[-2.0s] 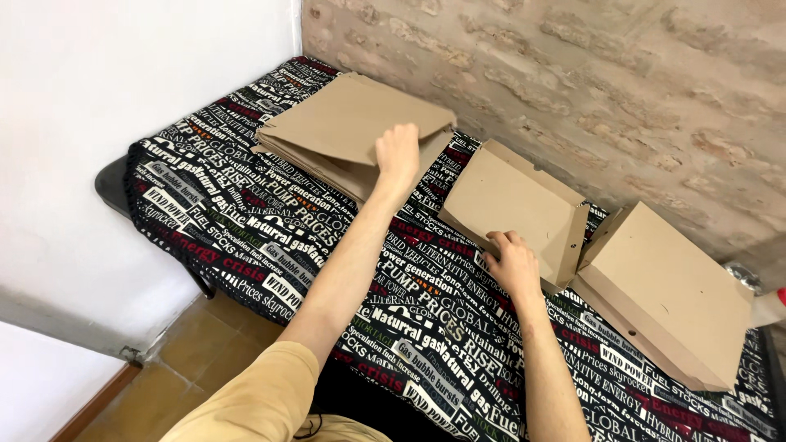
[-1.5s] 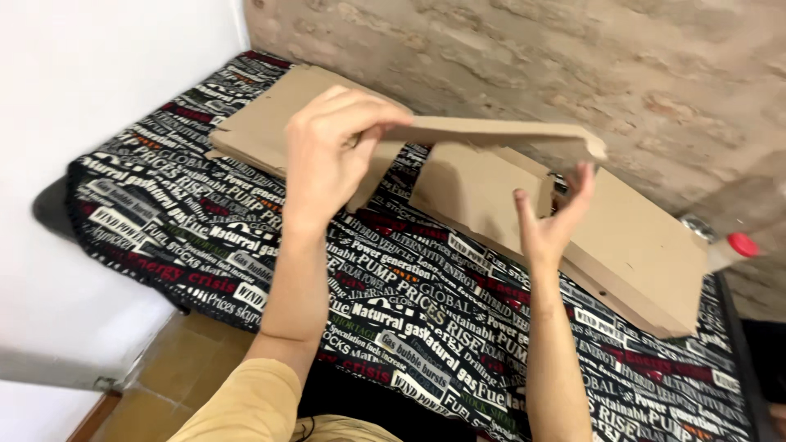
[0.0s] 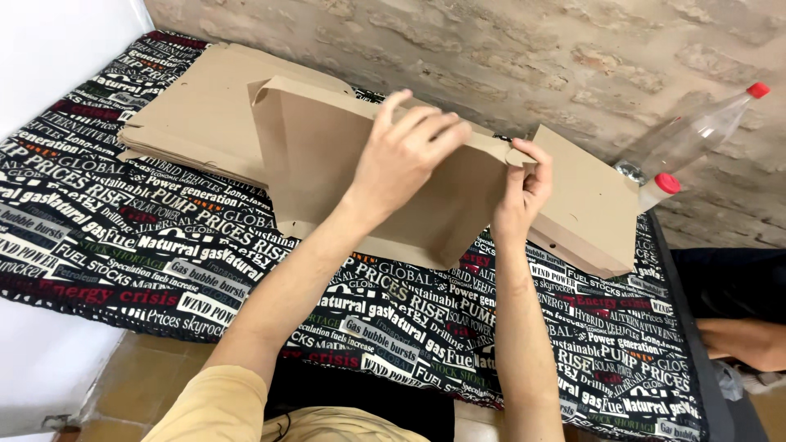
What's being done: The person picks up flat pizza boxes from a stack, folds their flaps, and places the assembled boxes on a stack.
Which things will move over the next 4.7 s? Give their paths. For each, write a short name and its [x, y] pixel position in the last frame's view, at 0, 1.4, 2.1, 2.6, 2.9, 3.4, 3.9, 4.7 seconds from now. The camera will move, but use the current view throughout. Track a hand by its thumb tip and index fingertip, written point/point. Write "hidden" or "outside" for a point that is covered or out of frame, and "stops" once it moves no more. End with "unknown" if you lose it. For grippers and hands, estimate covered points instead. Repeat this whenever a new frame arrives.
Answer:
plain cardboard pizza box half: [381, 178] [441, 110] [405, 149] [410, 134] [420, 101] [400, 175] [364, 176] [384, 162]
left hand: [454, 131]/[466, 129] [321, 72]/[331, 59] [332, 93]/[347, 58] [288, 68]/[307, 43] [284, 59]/[285, 48] [346, 80]/[356, 30] [453, 147]/[472, 150] [376, 90]/[413, 84]
right hand: [520, 160]/[517, 144] [581, 156]/[608, 149] [513, 179]/[514, 119] [501, 179]/[494, 166] [552, 155]/[560, 157] [517, 159]/[504, 139] [500, 170]/[488, 143] [473, 192]/[501, 123]

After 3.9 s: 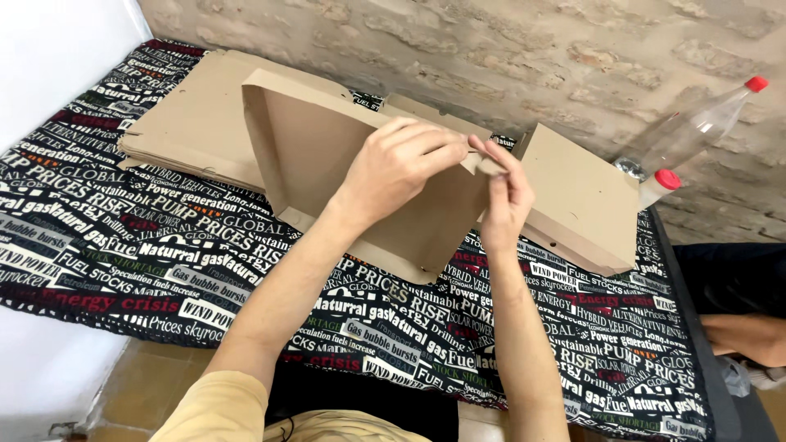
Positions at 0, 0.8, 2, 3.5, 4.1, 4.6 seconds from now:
plain cardboard pizza box half: [362, 178] [381, 163] [382, 177] [409, 145] [442, 153] [436, 143]
left hand: [450, 147]/[469, 150] [371, 92]/[408, 86] [472, 154]/[485, 158] [285, 80]/[306, 61] [387, 125]/[399, 104] [374, 169]/[379, 160]
right hand: [497, 169]/[485, 142] [471, 191]/[498, 122] [516, 176]/[500, 155] [535, 171]/[563, 129] [522, 174]/[534, 153] [481, 206]/[484, 191]

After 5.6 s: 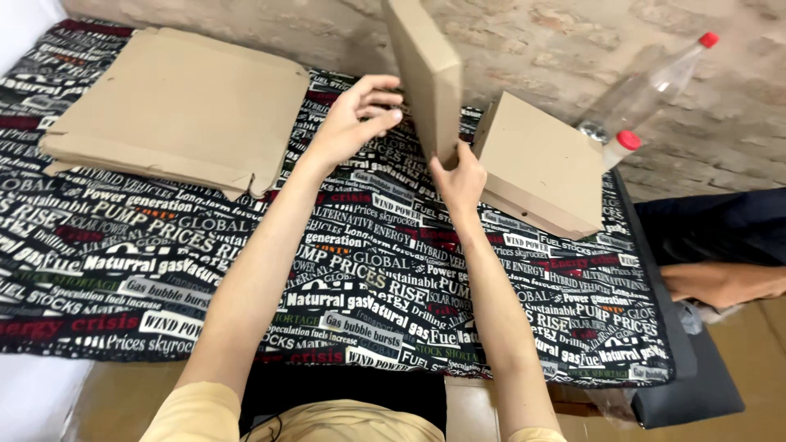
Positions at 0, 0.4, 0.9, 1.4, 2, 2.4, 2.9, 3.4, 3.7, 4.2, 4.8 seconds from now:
cardboard pizza box half with vent holes: [425, 76] [538, 73] [536, 144] [556, 144] [560, 150] stops
cardboard pizza box half with vent holes: [182, 108] [182, 108] [182, 108] [182, 108] [182, 108] [182, 108] [182, 108] [182, 108] [182, 108] [196, 104] [192, 81]
left hand: [400, 114]/[400, 85] [378, 113]/[380, 88] [373, 117]/[377, 96] [330, 103]/[333, 82] [326, 87]/[328, 74] [303, 71]/[304, 59] [278, 71]/[280, 58] [297, 160]/[281, 122] [300, 151]/[284, 121] [307, 139]/[283, 119] [267, 81]/[293, 74]
right hand: [435, 155]/[448, 144] [519, 131]/[539, 143] [532, 177]/[561, 152] [532, 177]/[527, 161] [479, 149]/[508, 150] [482, 154]/[498, 152] [466, 145]/[501, 148] [422, 169]/[426, 152] [382, 188]/[385, 175] stops

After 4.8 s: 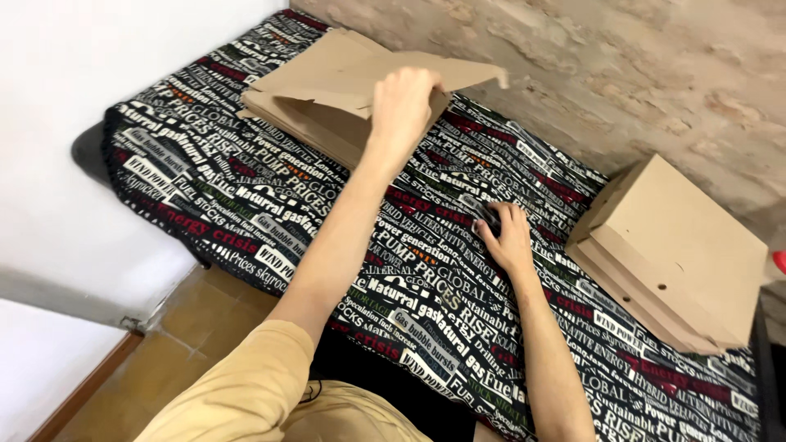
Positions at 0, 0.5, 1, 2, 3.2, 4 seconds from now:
cardboard pizza box half with vent holes: [362, 76] [550, 172] [546, 154] [501, 147] [506, 151] [555, 156]
left hand: [412, 93]/[437, 93] [477, 100]/[503, 111] [493, 102]/[523, 97] [595, 172]/[606, 177] [554, 136]/[580, 134] [459, 67]/[456, 36]
right hand: [480, 220]/[488, 207] [622, 196]/[693, 190] [620, 204]/[619, 192] [627, 193]/[618, 172] [580, 209]/[651, 155] [647, 191]/[639, 192]

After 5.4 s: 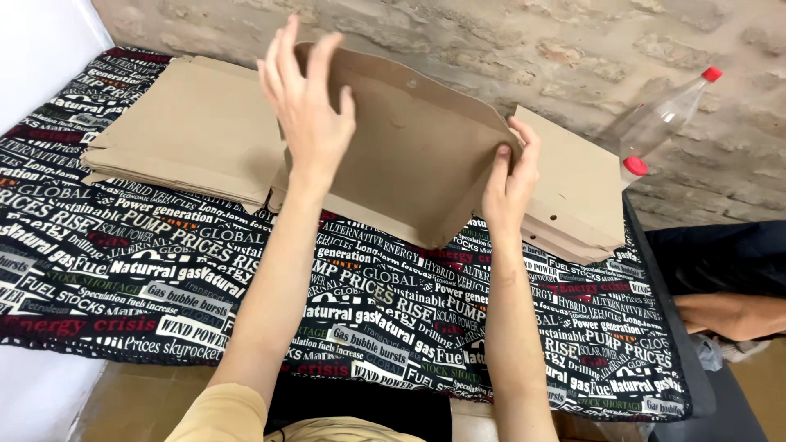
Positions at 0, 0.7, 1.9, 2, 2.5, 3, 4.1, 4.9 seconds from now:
cardboard pizza box half with vent holes: [395, 147] [378, 161] [396, 161] [396, 161] [396, 155] [399, 150] [404, 165] [404, 165]
plain cardboard pizza box half: [196, 125] [196, 125] [196, 125] [196, 125] [196, 125] [196, 125] [196, 125] [176, 81]
left hand: [340, 93]/[338, 39] [414, 116]/[436, 111] [286, 100]/[312, 67] [288, 100]/[312, 67] [299, 94]/[303, 65] [321, 147]/[316, 127] [301, 188]/[280, 175] [176, 66]/[201, 54]
right hand: [508, 146]/[512, 121] [475, 174]/[499, 105] [527, 152]/[514, 142] [519, 155]/[506, 142] [494, 169]/[510, 116] [454, 211]/[463, 192] [367, 223]/[363, 215] [366, 219]/[363, 199]

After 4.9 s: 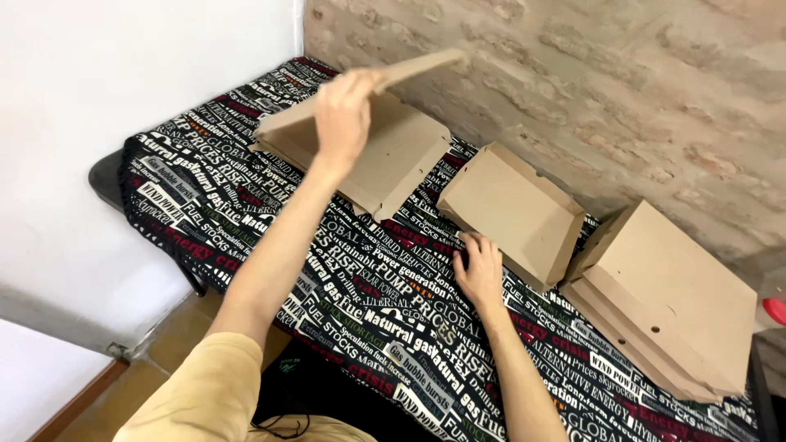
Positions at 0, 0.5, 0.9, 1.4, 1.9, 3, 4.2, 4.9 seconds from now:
plain cardboard pizza box half: [362, 92] [466, 148] [502, 190] [495, 203] [486, 217] [476, 209] [510, 202] [497, 212]
left hand: [365, 81]/[386, 77] [397, 38]/[396, 30] [453, 102]/[451, 62] [449, 124]/[464, 108] [531, 172]/[560, 177] [538, 179]/[559, 178] [436, 115]/[457, 82] [450, 140]/[473, 123]
right hand: [455, 252]/[459, 234] [583, 228]/[630, 202] [615, 230]/[641, 229] [594, 219]/[603, 205] [624, 231]/[620, 218] [572, 240]/[631, 196] [651, 239]/[659, 227] [596, 243]/[631, 196]

